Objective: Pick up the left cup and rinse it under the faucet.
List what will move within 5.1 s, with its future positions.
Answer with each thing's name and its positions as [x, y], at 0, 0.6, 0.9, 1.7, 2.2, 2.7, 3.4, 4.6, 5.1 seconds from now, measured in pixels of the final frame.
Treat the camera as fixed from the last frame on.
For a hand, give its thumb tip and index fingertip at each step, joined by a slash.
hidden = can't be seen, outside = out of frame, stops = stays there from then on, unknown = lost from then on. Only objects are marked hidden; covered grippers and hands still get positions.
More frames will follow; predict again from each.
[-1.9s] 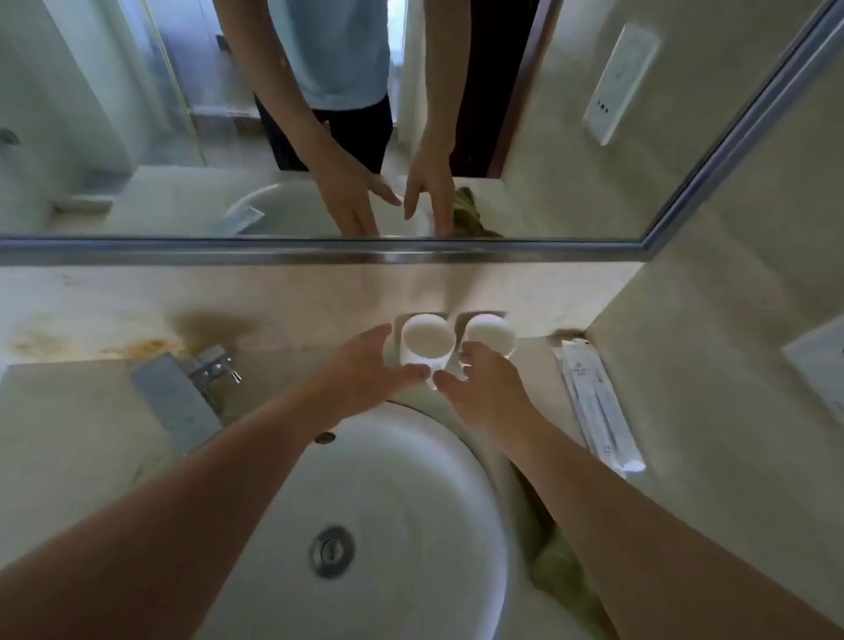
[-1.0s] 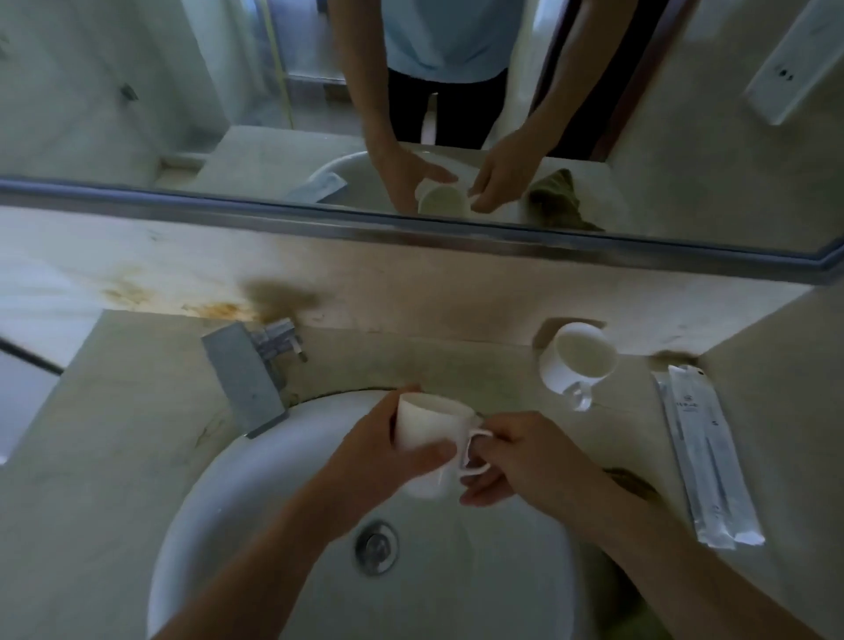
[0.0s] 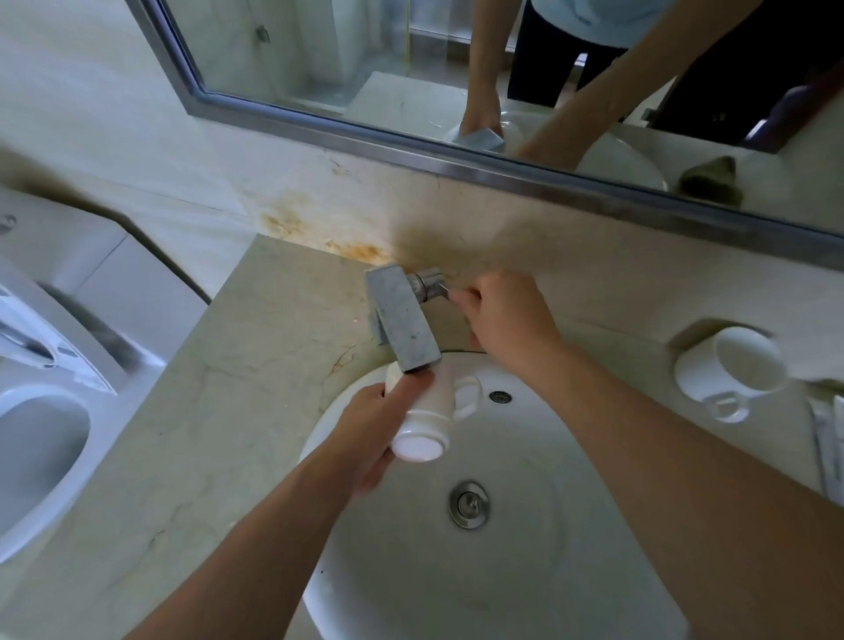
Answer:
white mug: [421, 412] [434, 411] [419, 414] [432, 406] [439, 437] [452, 441] [445, 411] [436, 396] [430, 398]
left hand: [429, 369]/[427, 392] [419, 377]/[430, 375] [401, 399]/[403, 394] [405, 415]/[399, 416] [416, 413]/[420, 426] [411, 421]/[416, 416] [414, 403]/[415, 396] [426, 386]/[424, 365] [431, 390]/[425, 373]
right hand: [454, 288]/[476, 321] [468, 393]/[475, 419] [450, 418]/[473, 435] [453, 417]/[472, 366] [429, 442]/[423, 414] [462, 396]/[447, 437] [447, 377]/[442, 414] [419, 409]/[430, 366] [429, 444]/[433, 352]

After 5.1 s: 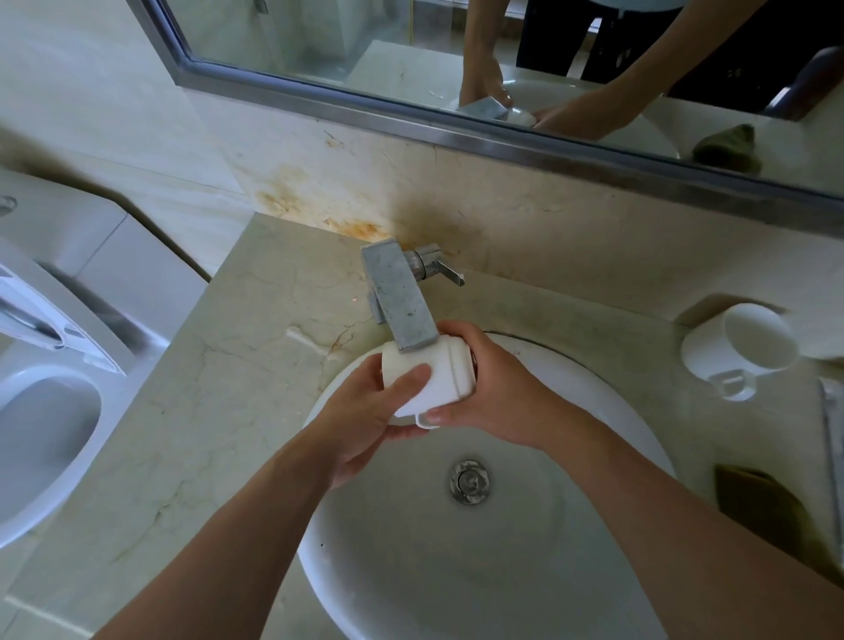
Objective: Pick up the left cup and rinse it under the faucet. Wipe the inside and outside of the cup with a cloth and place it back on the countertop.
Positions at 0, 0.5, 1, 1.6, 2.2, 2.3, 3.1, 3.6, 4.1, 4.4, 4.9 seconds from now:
white mug: [427, 376] [443, 381] [428, 379] [429, 392] [461, 404] [464, 408] [513, 415] [595, 432] [636, 456] [643, 442] [665, 418]
olive green cloth: [775, 519] [775, 519] [775, 519] [775, 519] [775, 519] [775, 519] [775, 519] [775, 519] [790, 562] [733, 552] [670, 511]
left hand: [428, 367]/[423, 352] [455, 401]/[430, 342] [406, 386]/[405, 349] [391, 372]/[404, 383] [422, 401]/[422, 416] [423, 398]/[417, 414] [481, 411]/[494, 414] [595, 431]/[611, 450] [645, 430]/[625, 433] [670, 430]/[654, 431] [717, 426]/[666, 377]
right hand: [426, 421]/[431, 330] [438, 434]/[449, 365] [411, 421]/[415, 370] [421, 378]/[416, 427] [458, 435]/[450, 405] [457, 410]/[458, 378] [504, 396]/[526, 382] [594, 425]/[635, 391] [759, 597]/[801, 568] [731, 478]/[728, 439] [761, 405]/[693, 383]

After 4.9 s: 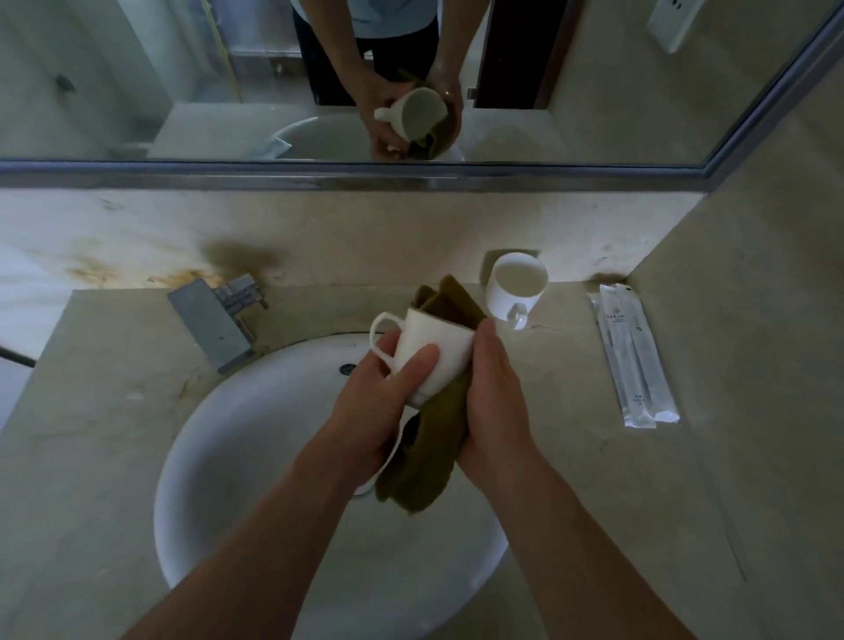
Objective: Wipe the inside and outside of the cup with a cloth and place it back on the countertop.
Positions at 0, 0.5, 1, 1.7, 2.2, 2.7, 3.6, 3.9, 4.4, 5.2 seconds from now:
white mug: [430, 354] [418, 350] [417, 356] [412, 354] [401, 349] [378, 360] [389, 334] [388, 336] [383, 346] [391, 341]
olive green cloth: [435, 420] [428, 414] [430, 416] [433, 420] [424, 407] [471, 407] [439, 364] [450, 434] [443, 435] [436, 465]
left hand: [441, 345]/[427, 323] [463, 331]/[408, 308] [455, 341]/[404, 320] [429, 328]/[401, 321] [428, 344]/[404, 326] [401, 380]/[391, 319] [357, 284]/[400, 318] [363, 295]/[386, 315] [366, 299]/[389, 311] [402, 357]/[388, 313]
right hand: [485, 322]/[454, 322] [471, 321]/[449, 310] [472, 336]/[446, 323] [467, 315]/[454, 316] [466, 300]/[452, 313] [403, 390]/[400, 376] [436, 369]/[409, 350] [389, 391]/[376, 338] [389, 378]/[377, 343] [404, 394]/[381, 357]

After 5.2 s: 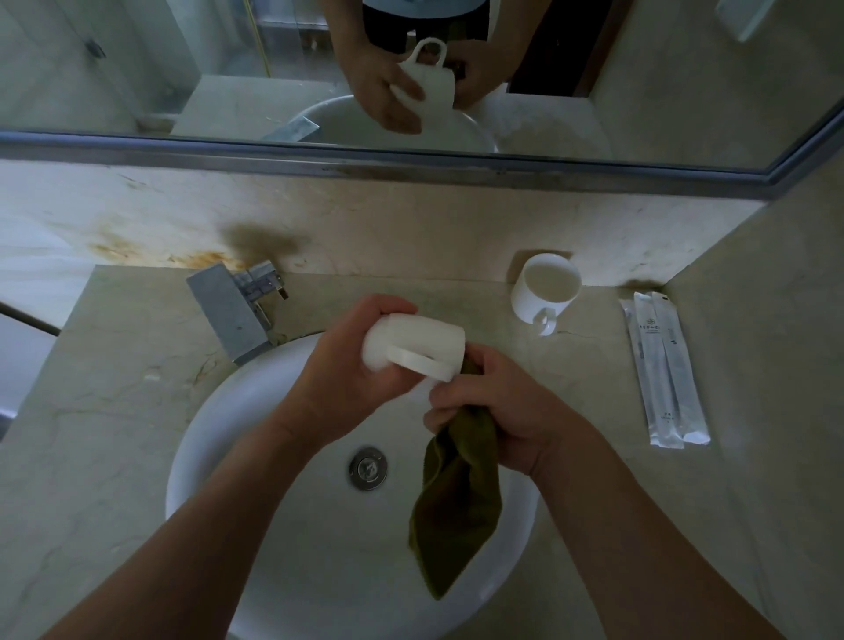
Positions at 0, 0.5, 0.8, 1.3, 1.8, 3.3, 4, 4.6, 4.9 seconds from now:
white mug: [414, 346] [411, 349] [407, 342] [391, 365] [410, 368] [469, 335] [504, 323] [483, 301] [484, 291]
olive green cloth: [458, 486] [452, 464] [433, 463] [361, 350] [453, 410] [494, 436] [545, 402] [602, 432] [602, 432]
left hand: [425, 364]/[413, 315] [409, 339]/[415, 343] [411, 327]/[414, 331] [399, 385]/[408, 387] [434, 425]/[417, 341] [490, 372]/[457, 308] [514, 370]/[505, 289] [481, 342]/[481, 269] [490, 326]/[476, 264]
right hand: [425, 403]/[402, 361] [413, 394]/[404, 352] [416, 392]/[404, 352] [385, 369]/[364, 339] [461, 312]/[450, 266] [488, 379]/[497, 368] [534, 404]/[560, 375] [488, 337]/[481, 348] [491, 321]/[481, 335]

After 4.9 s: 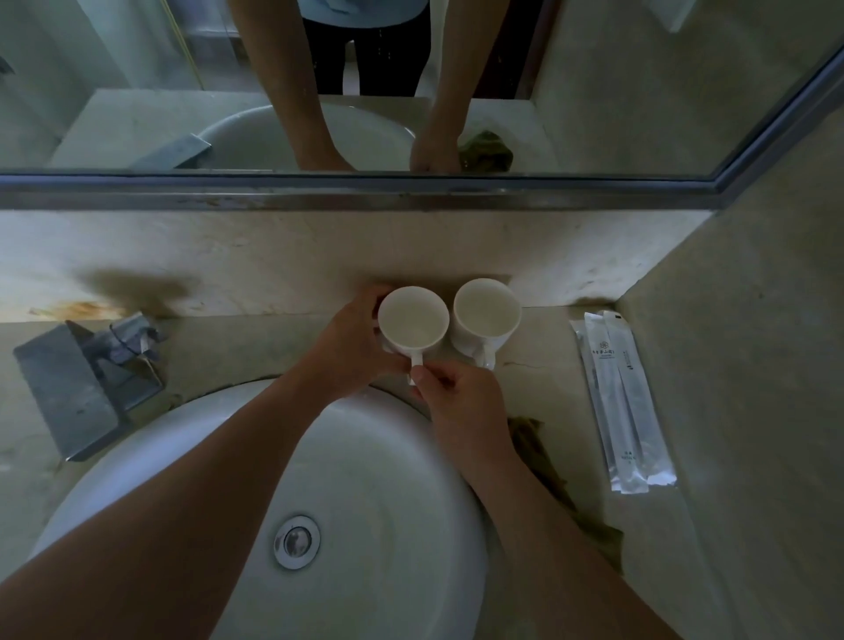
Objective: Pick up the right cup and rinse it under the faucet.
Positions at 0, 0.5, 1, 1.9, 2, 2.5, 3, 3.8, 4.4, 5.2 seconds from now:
white mug: [485, 317] [485, 317] [489, 326] [284, 487] [232, 509] [140, 494] [132, 489] [154, 478] [206, 482] [256, 498]
left hand: [422, 368]/[403, 295] [414, 360]/[391, 295] [352, 344]/[358, 306] [313, 521]/[295, 468] [259, 507]/[262, 491] [125, 453]/[175, 475] [111, 467]/[166, 483] [174, 526]/[155, 460] [219, 502]/[222, 456] [230, 506]/[232, 522]
right hand: [420, 365]/[411, 380] [413, 353]/[407, 366] [494, 359]/[531, 343] [328, 487]/[324, 507] [257, 474]/[283, 487] [151, 348]/[182, 360] [169, 333]/[183, 358] [164, 341]/[182, 374] [238, 489]/[238, 511] [246, 500]/[268, 458]

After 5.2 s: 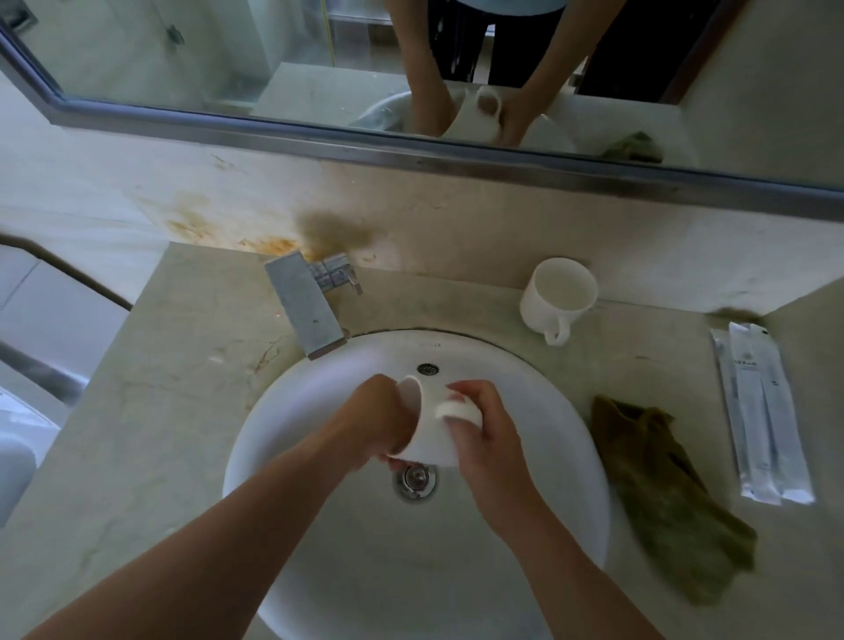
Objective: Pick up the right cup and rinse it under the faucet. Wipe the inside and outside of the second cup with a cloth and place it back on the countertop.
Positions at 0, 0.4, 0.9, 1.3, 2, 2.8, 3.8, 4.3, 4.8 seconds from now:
white mug: [430, 421] [424, 414] [431, 423] [433, 424] [428, 431] [431, 399] [455, 428] [491, 427] [480, 440]
olive green cloth: [670, 499] [670, 499] [670, 499] [670, 499] [670, 499] [670, 499] [631, 444] [628, 441] [581, 518]
left hand: [399, 426]/[405, 437] [402, 421]/[414, 433] [405, 439]/[415, 457] [399, 414]/[400, 430] [397, 437]/[402, 456] [417, 384]/[459, 399] [488, 436]/[443, 392] [523, 446]/[492, 387] [491, 471]/[495, 405]
right hand: [441, 416]/[447, 390] [433, 390]/[431, 372] [440, 399]/[439, 383] [451, 389]/[443, 378] [445, 398]/[423, 406] [437, 385]/[454, 377] [621, 440]/[622, 416] [617, 432]/[616, 408] [521, 494]/[492, 454]

